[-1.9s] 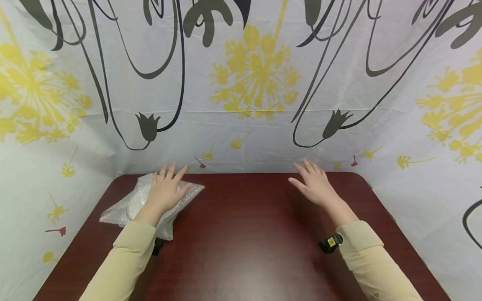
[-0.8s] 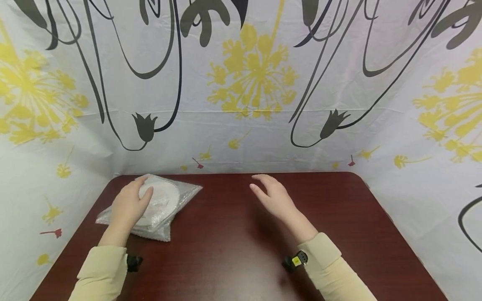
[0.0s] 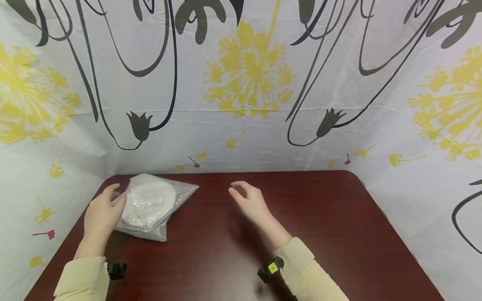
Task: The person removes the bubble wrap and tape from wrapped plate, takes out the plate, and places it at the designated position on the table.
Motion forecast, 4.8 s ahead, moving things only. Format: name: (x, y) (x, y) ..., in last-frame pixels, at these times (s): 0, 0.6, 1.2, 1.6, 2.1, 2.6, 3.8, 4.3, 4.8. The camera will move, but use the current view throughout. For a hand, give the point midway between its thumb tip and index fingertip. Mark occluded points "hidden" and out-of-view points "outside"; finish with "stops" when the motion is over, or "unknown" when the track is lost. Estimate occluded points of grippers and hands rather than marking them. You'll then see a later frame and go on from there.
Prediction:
left hand: (125, 189) (114, 196) (106, 202) (103, 203) (97, 207) (95, 212) (105, 210) stops
right hand: (234, 187) (219, 196) (205, 206) (199, 209) (195, 209) (190, 207) (185, 204) stops

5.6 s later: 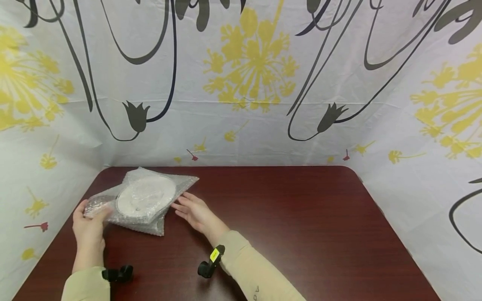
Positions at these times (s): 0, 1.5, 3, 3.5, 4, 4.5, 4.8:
white plate with red characters: (147, 196) (154, 197) (185, 198) (197, 198) (214, 200) (228, 203) (237, 207)
clear bubble wrap sheet: (145, 197) (152, 199) (183, 199) (196, 200) (212, 202) (227, 205) (237, 208)
left hand: (102, 204) (110, 203) (143, 201) (156, 202) (174, 204) (191, 205) (201, 206)
right hand: (184, 196) (189, 197) (216, 200) (229, 200) (247, 204) (261, 208) (269, 213)

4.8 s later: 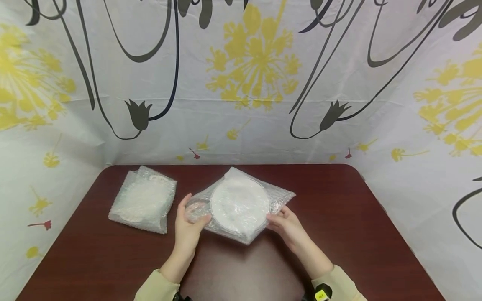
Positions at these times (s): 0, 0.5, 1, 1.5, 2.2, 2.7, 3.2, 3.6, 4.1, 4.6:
white plate with red characters: (240, 205) (248, 209) (251, 211) stops
clear bubble wrap sheet: (240, 207) (248, 210) (251, 212) stops
left hand: (204, 205) (214, 208) (218, 208) (218, 210) stops
right hand: (272, 211) (279, 216) (282, 220) (281, 221) (280, 223) (284, 230) (281, 238) (278, 230) (264, 217) (248, 219)

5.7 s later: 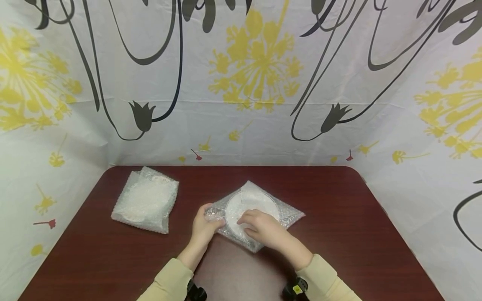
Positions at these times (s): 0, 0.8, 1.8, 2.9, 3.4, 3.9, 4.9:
right hand: (245, 227) (247, 227) (255, 222) (289, 200) (296, 198) (302, 201) (303, 221)

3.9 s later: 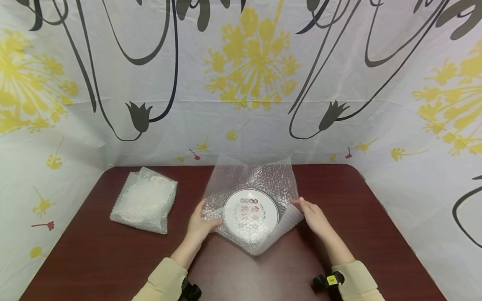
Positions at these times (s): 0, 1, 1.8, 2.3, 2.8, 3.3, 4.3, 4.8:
clear bubble wrap sheet: (252, 209) (254, 216) (255, 222) (254, 226) stops
left hand: (217, 209) (210, 207) (205, 215) (205, 222) (209, 229) (211, 232) (215, 236) (215, 237)
right hand: (300, 199) (301, 219) (304, 236) unknown

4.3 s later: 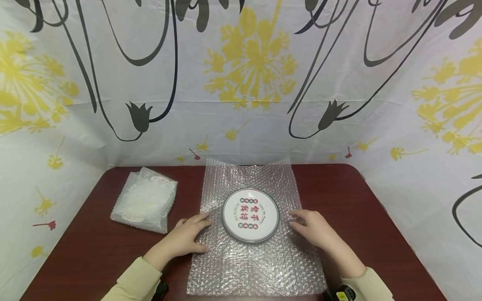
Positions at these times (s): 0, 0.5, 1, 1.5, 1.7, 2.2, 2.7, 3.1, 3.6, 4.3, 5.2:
white plate with red characters: (250, 215) (250, 215) (250, 216) (251, 215) (251, 215) (257, 215) (268, 211) (281, 200) (296, 193) (325, 186) (339, 192)
right hand: (294, 218) (287, 209) (282, 213) (280, 216) (281, 216) (287, 215) (299, 212) (311, 207) (326, 204) (350, 203) (358, 211)

